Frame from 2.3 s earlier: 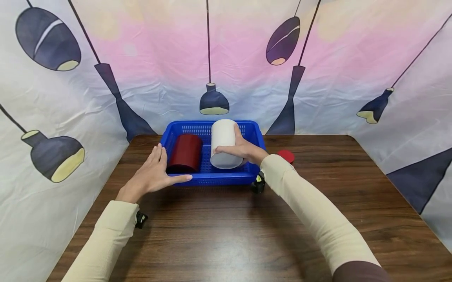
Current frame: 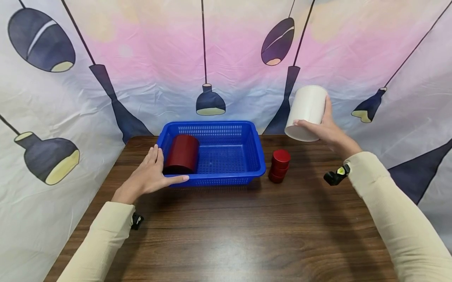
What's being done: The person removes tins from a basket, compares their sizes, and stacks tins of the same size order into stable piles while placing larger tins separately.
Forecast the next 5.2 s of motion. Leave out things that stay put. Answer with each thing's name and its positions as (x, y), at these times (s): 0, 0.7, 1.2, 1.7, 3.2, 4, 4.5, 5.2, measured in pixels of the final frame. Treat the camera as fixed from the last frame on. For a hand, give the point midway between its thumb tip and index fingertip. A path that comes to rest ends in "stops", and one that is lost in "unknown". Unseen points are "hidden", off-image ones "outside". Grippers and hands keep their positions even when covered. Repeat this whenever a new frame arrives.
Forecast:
large white tin: (307, 114) (316, 130) (312, 140) (311, 141) (310, 147) stops
right hand: (308, 105) (316, 126) (311, 139) (309, 142) (307, 150) stops

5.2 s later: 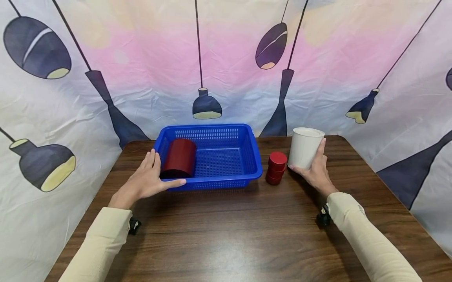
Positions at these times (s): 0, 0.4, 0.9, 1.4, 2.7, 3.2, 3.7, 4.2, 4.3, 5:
right hand: (305, 153) (306, 154) (308, 156) (322, 147) (236, 148) (201, 149) (186, 150) (180, 152) (180, 152) (175, 153)

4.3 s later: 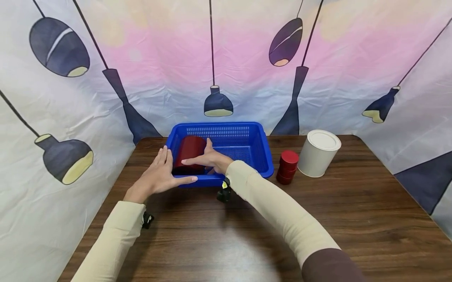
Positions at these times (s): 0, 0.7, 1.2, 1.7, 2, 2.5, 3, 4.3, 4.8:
large dark red tin: (191, 154) (190, 155) (190, 155) (191, 155) (193, 154) (200, 150) (209, 135) (269, 110) (308, 112)
right hand: (191, 149) (186, 150) (185, 150) (187, 149) (189, 149) (196, 140) (205, 124) (268, 99) (311, 100)

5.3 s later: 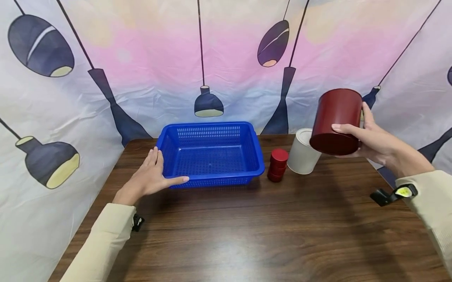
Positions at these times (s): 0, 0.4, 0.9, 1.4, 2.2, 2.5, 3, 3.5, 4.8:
large dark red tin: (337, 121) (359, 133) (360, 150) (350, 155) (347, 156) (345, 156) (347, 158) (347, 161) hidden
right hand: (343, 110) (366, 123) (362, 141) (353, 151) (347, 156) (345, 158) (347, 160) (348, 165) unknown

